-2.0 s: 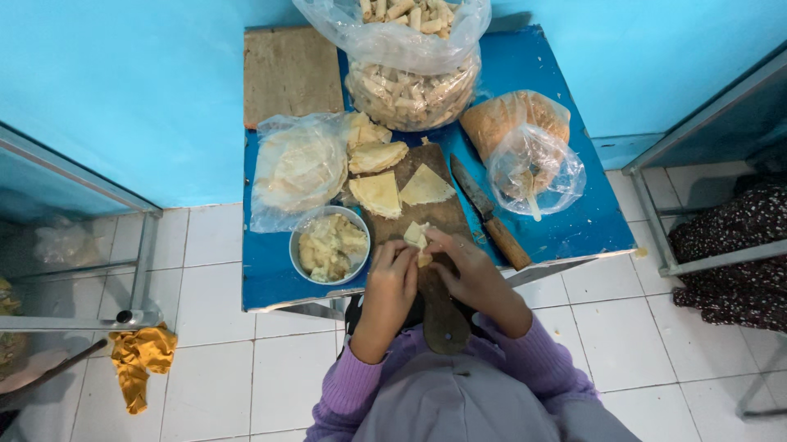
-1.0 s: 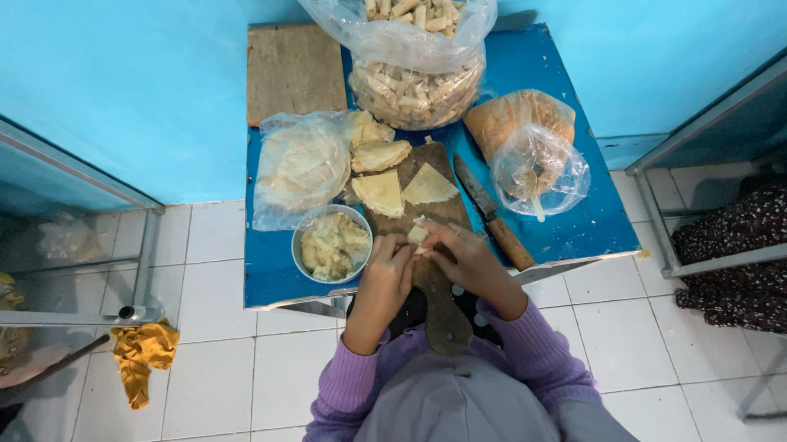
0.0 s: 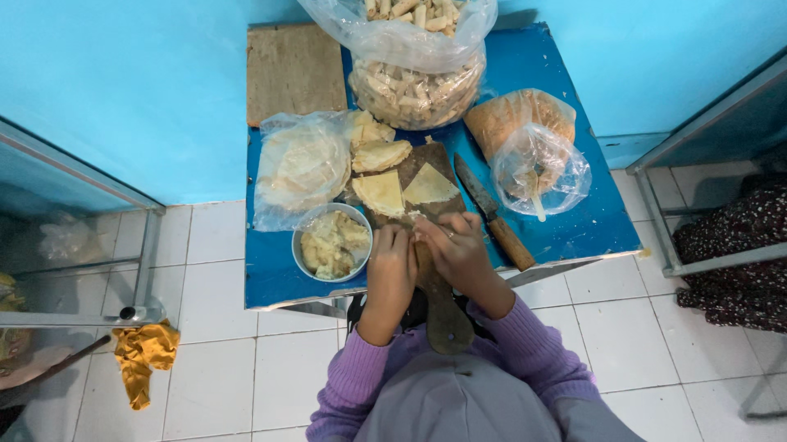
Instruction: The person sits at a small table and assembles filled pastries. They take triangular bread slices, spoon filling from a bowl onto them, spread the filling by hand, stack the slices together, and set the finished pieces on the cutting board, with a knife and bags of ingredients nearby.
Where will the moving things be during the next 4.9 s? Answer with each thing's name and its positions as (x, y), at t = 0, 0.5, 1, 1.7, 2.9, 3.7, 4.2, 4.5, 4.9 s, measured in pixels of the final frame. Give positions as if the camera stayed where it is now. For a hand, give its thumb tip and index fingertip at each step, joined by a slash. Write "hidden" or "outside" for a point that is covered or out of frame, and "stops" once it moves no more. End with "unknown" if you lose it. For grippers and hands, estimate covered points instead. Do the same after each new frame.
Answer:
small rolled pastry wrapper: (413, 226) (419, 219) (443, 247) hidden hidden hidden hidden hidden hidden
triangular pastry wrapper: (429, 187) (429, 187) (429, 187) (429, 187) (446, 187) (463, 214) (451, 239) (444, 246) (444, 246)
white plastic spoon: (536, 198) (536, 198) (536, 198) (536, 198) (536, 198) (554, 195) (565, 204) (568, 210) (500, 238)
left hand: (410, 243)/(408, 237) (410, 240)/(403, 212) (442, 258)/(426, 218) (441, 216)/(428, 194) (444, 207)/(432, 188) (452, 205)/(449, 191) (433, 251)/(424, 218) (423, 255)/(419, 222) (418, 261)/(414, 231)
right hand: (425, 239)/(417, 218) (428, 226)/(420, 202) (451, 254)/(446, 205) (538, 147)/(573, 90) (594, 135)/(616, 110) (570, 208)/(588, 197) (599, 212)/(618, 198) (612, 219)/(629, 207) (549, 237)/(562, 220)

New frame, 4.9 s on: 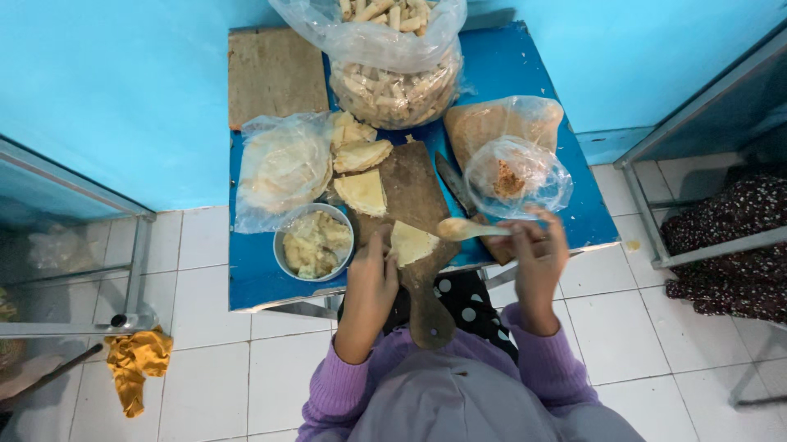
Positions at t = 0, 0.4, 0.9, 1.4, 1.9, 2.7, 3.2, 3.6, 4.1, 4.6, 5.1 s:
triangular pastry wrapper: (412, 242) (407, 241) (409, 242) (414, 239) (411, 238) (404, 236) (405, 233) (405, 231) (403, 230) (400, 223) (395, 220)
white plastic spoon: (473, 230) (428, 244) (479, 221) (523, 201) stops
left hand: (393, 254)/(387, 225) (388, 251)/(373, 215) (381, 248)/(378, 237) (403, 254)/(398, 248) (404, 256)/(406, 246) (403, 257)/(404, 247) (403, 256)/(404, 247) (401, 249)/(401, 244) (399, 252)/(400, 244) (396, 236)/(396, 231) (392, 237)/(392, 229)
right hand: (519, 226)/(531, 210) (462, 247)/(467, 234) (512, 239)/(515, 234) (471, 226)/(486, 200) (426, 246)/(439, 204) (426, 264)/(416, 227) (420, 259)/(416, 225) (418, 245)/(410, 215) (415, 244)/(405, 215) (410, 241)/(401, 212) (410, 232)/(401, 209)

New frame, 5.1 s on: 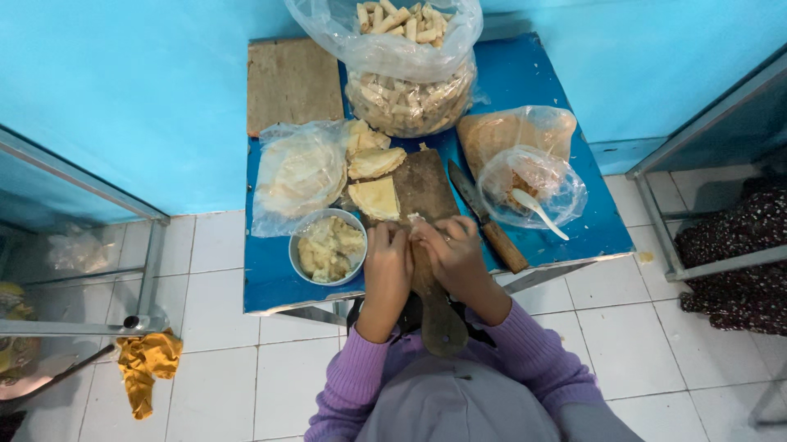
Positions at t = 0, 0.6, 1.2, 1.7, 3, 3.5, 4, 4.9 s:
stack of triangular wrappers: (375, 198) (375, 198) (375, 198) (365, 201) (401, 260) (393, 267) (399, 257) (397, 275)
triangular pastry wrapper: hidden hidden hidden hidden hidden (443, 189) (408, 200) (404, 199)
left hand: (406, 244)/(406, 236) (413, 244)/(398, 214) (427, 274)/(408, 237) (420, 286)/(417, 263) (402, 278)/(403, 282) (377, 269)/(392, 265) (385, 273)/(397, 263) (383, 273)/(388, 284)
right hand: (424, 240)/(416, 217) (422, 236)/(425, 194) (460, 178)/(440, 142) (377, 218)/(360, 177) (414, 282)/(416, 264) (455, 191)/(462, 164) (422, 224)/(418, 199) (439, 205)/(438, 175)

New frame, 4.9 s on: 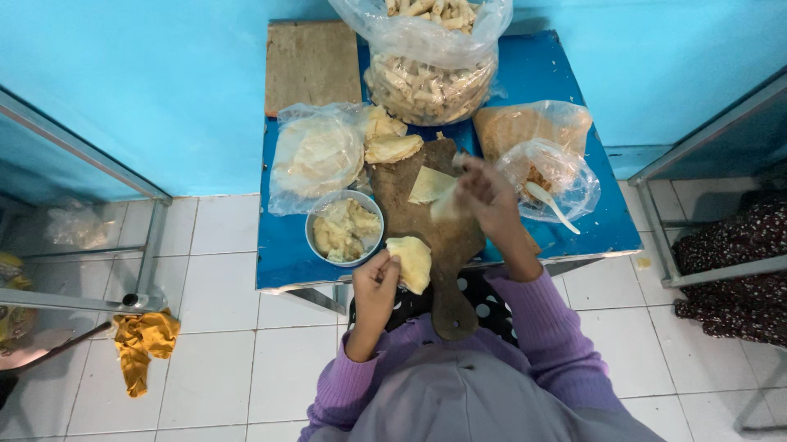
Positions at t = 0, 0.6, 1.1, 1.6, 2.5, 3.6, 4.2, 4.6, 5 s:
triangular pastry wrapper: (450, 204) (427, 193) (432, 193) (432, 193) (432, 193) (432, 193) hidden hidden hidden
torn wrapper scrap: hidden hidden hidden hidden (387, 108) (376, 120) stops
right hand: (457, 193)/(459, 164) (443, 206)/(430, 186) (420, 263)/(425, 232) (429, 272)/(430, 241) (423, 151)/(424, 108) (431, 263)/(428, 218) (444, 208)/(431, 182) (452, 208)/(454, 180) (466, 193)/(464, 160)

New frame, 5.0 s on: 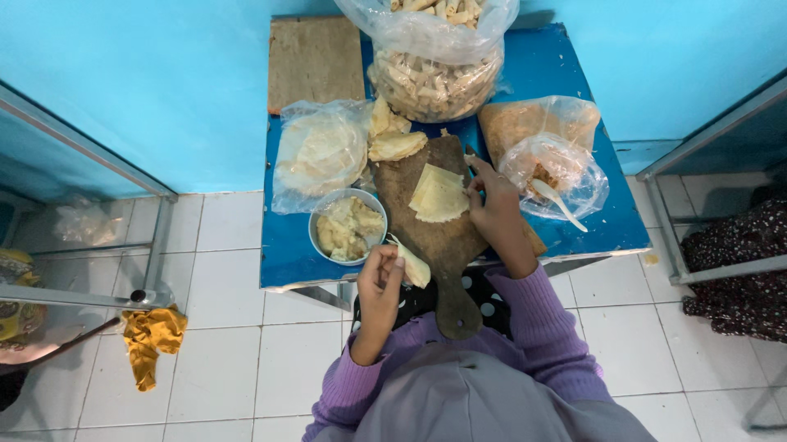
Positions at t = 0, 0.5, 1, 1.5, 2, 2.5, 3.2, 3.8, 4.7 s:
stack of triangular wrappers: (413, 265) (416, 256) (415, 257) (404, 260) (403, 261) (442, 233) (449, 231) stops
stack of triangular wrappers: (397, 145) (397, 145) (397, 145) (397, 145) (397, 145) (397, 145) (397, 145) (385, 144) (415, 233)
triangular pastry wrapper: hidden hidden hidden (484, 179) (442, 211) (443, 207) (443, 207) (443, 207) hidden
left hand: (401, 260)/(403, 259) (417, 263)/(415, 263) (414, 268)/(413, 268) (389, 265)/(390, 257) (395, 266)/(394, 266) (432, 243)/(410, 237) (430, 247)/(417, 234) (423, 257)/(416, 246) (409, 257)/(418, 242)
right hand: (472, 190)/(470, 157) (420, 278)/(432, 227) (427, 270)/(434, 226) (481, 195)/(486, 184) (441, 234)/(442, 204) (459, 233)/(462, 194) (449, 212)/(445, 186) (392, 140)/(382, 125) (437, 275)/(426, 260)

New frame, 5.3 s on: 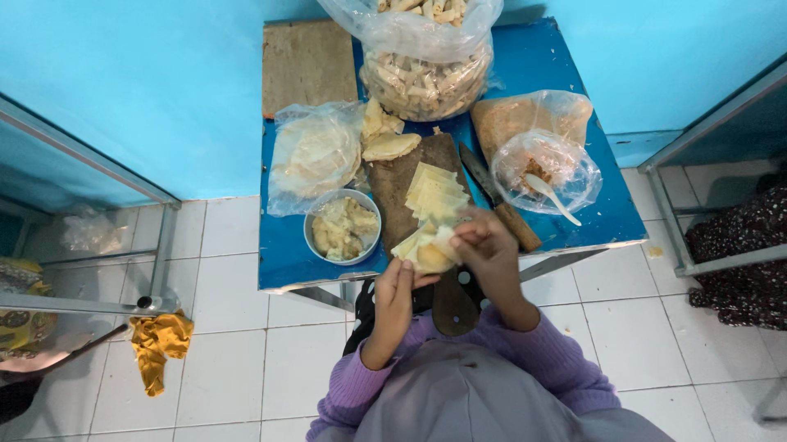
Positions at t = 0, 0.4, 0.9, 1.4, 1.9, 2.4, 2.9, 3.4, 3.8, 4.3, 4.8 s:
stack of triangular wrappers: (422, 249) (408, 250) (398, 246) (398, 245) (419, 253) (399, 250) stops
triangular pastry wrapper: (443, 239) (471, 188) (440, 220) (443, 222) (446, 221) hidden hidden hidden hidden hidden hidden
left hand: (407, 260)/(425, 252) (382, 258)/(402, 246) (371, 258)/(392, 245) (372, 256)/(392, 244) (416, 267)/(429, 265) (376, 258)/(395, 256) (372, 258)/(394, 257) (372, 258)/(393, 261) (372, 258)/(393, 258) stops
right hand: (454, 239)/(461, 210) (493, 193)/(508, 175) (450, 242)/(446, 228) (448, 248)/(447, 236) (436, 261)/(441, 243) (464, 242)/(454, 228) (468, 256)/(458, 239) (446, 231)/(444, 205) (470, 232)/(472, 207) (474, 237)/(475, 203) (450, 208)/(439, 183)

